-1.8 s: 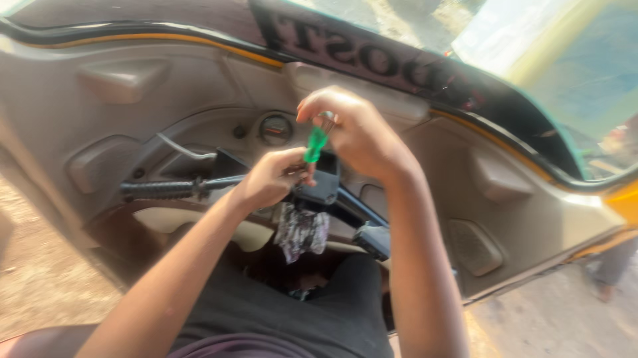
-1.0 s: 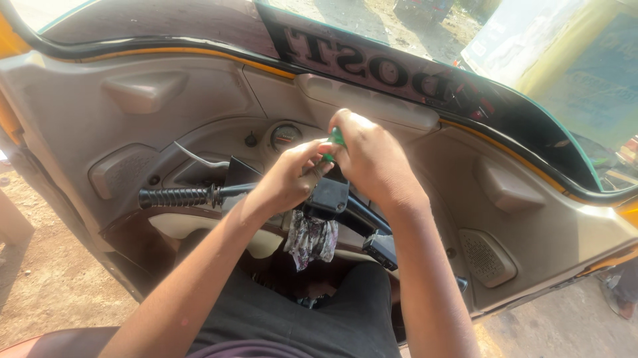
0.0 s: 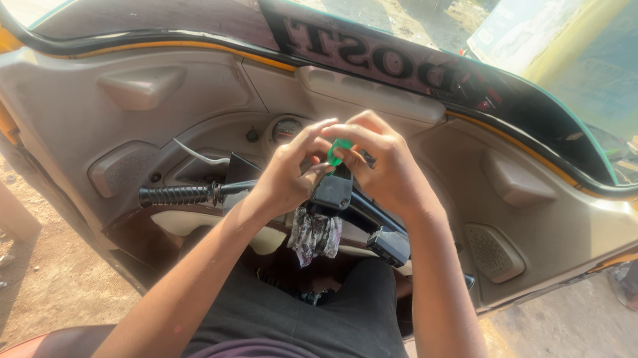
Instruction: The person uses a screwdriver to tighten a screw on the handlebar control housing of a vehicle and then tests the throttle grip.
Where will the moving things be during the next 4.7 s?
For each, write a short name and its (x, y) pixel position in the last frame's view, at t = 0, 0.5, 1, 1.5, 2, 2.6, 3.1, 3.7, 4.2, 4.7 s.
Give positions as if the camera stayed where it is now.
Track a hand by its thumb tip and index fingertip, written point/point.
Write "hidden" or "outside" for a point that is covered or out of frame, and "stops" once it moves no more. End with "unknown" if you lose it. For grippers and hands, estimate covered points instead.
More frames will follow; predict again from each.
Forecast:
large green-handled screwdriver: (337, 155) (345, 152) (340, 153) (339, 161) (339, 154) (340, 152) (340, 140) (326, 150) (323, 152) (312, 155)
left hand: (330, 169)/(336, 125) (339, 175)/(342, 142) (343, 177)/(348, 167) (348, 171)/(348, 159) (347, 177)/(347, 154) (345, 170)/(349, 138) (340, 155)/(344, 141) (325, 167)/(336, 158) (318, 140)/(329, 155) (309, 134)/(314, 155)
right hand: (334, 154)/(325, 131) (321, 160)/(322, 126) (322, 145)/(348, 144) (327, 139)/(357, 144) (335, 137)/(364, 142) (342, 142)/(350, 130) (319, 147)/(323, 114) (332, 93)/(331, 145) (327, 100)/(315, 104) (307, 86)/(303, 119)

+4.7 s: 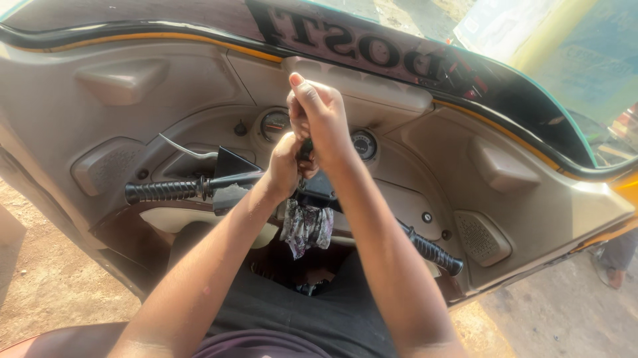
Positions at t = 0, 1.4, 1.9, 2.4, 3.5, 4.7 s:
large green-handled screwdriver: (306, 149) (321, 161) (313, 164) (305, 159) (316, 152) (448, 203)
silver clutch lever: (186, 151) (186, 151) (186, 151) (186, 151) (186, 151) (186, 167)
left hand: (302, 127)/(308, 149) (321, 144)/(321, 164) (318, 141)/(317, 164) (307, 141)/(315, 157) (316, 143)/(315, 165) (190, 190)/(174, 168)
right hand: (299, 78)/(295, 113) (323, 91)/(323, 145) (317, 98)/(331, 130) (280, 98)/(289, 125) (330, 64)/(326, 104) (493, 184)/(471, 181)

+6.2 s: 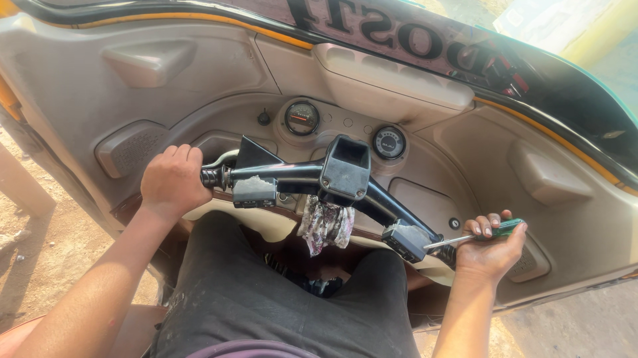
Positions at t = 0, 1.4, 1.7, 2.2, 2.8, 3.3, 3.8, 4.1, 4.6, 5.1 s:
large green-handled screwdriver: (478, 235) outside hidden hidden hidden hidden hidden hidden hidden hidden
slim green-handled screwdriver: hidden hidden hidden hidden (454, 357) (367, 306) (352, 286) (354, 287) (355, 288) (362, 281)
silver clutch lever: (212, 162) (209, 144) (213, 141) (218, 141) (215, 145) (221, 141) stops
left hand: (198, 180)/(193, 171) (196, 187)/(202, 133) (204, 188)/(208, 131) (215, 183)/(214, 134) (209, 187)/(213, 136) (369, 251)/(376, 252) (372, 251)/(380, 248) (377, 253)/(382, 245) (381, 251)/(382, 252) (383, 239)/(382, 243)
right hand: (526, 225)/(507, 216) (305, 323)/(310, 293) outside/(159, 350) outside (443, 355)/(456, 339) (358, 331)/(372, 311) (340, 302)/(353, 290) (349, 300)/(354, 287) (353, 298)/(350, 279) (368, 287)/(357, 272)

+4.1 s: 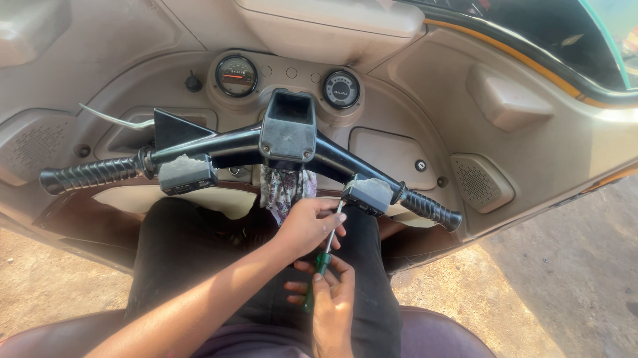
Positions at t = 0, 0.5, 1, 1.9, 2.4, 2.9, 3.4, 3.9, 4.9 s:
slim green-handled screwdriver: (324, 257) (324, 258) (332, 249) (330, 254) (334, 249) (331, 251) (333, 252) (332, 255) (350, 253)
left hand: (343, 217)/(349, 207) (347, 214)/(350, 214) (348, 200)/(350, 204) (340, 231)/(344, 243) (341, 238)/(348, 251) (345, 210)/(353, 208) (343, 210)/(354, 215) (347, 206)/(348, 212) (357, 197)/(355, 207)
right hand: (319, 272)/(325, 256) (322, 270)/(318, 250) (336, 255)/(324, 241) (339, 264)/(317, 263) (335, 260)/(321, 269) (331, 262)/(317, 271) (341, 259)/(322, 272) (345, 254)/(328, 267) (359, 261)/(345, 272)

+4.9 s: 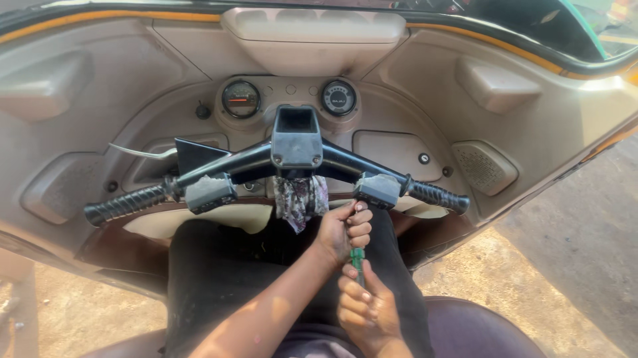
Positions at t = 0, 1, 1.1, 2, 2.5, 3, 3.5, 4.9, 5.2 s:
slim green-handled screwdriver: (357, 254) (345, 259) (347, 256) (344, 257) (341, 255) (346, 255) (355, 256) (359, 260) (352, 261)
left hand: (356, 200)/(355, 210) (345, 209)/(351, 214) (343, 208)/(349, 214) (349, 220)/(354, 239) (349, 206)/(355, 222) (349, 211)/(354, 229) (354, 211)/(359, 227) (356, 207)/(360, 219) (357, 225)/(362, 247)
right hand: (366, 260)/(355, 271) (351, 260)/(338, 278) (347, 258)/(337, 279) (344, 258)/(335, 280) (349, 250)/(336, 271) (357, 251)/(343, 269) (354, 256)/(344, 273) (368, 254)/(359, 263) (357, 250)/(342, 261)

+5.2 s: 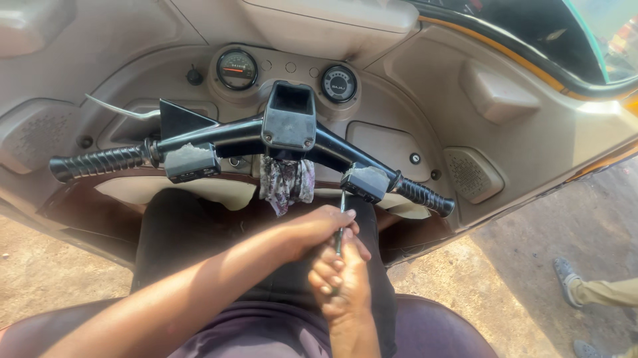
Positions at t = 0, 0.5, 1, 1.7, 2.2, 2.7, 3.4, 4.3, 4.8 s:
slim green-handled screwdriver: (340, 242) (339, 232) (365, 242) (360, 247) (370, 249) (371, 242) (372, 244) (375, 245) (374, 238)
left hand: (351, 207)/(352, 229) (350, 197)/(353, 210) (385, 209)/(395, 218) (384, 209)/(390, 221) (385, 205)/(392, 217) (387, 204)/(394, 218) (384, 231)/(384, 248) (378, 243)/(383, 250) (377, 230)/(386, 239)
right hand: (347, 231)/(330, 241) (337, 231)/(325, 244) (375, 246)/(352, 251) (372, 242)/(349, 248) (381, 240)/(358, 246) (382, 241)/(362, 245) (383, 239)/(369, 240) (393, 241)/(374, 244) (387, 237)/(367, 248)

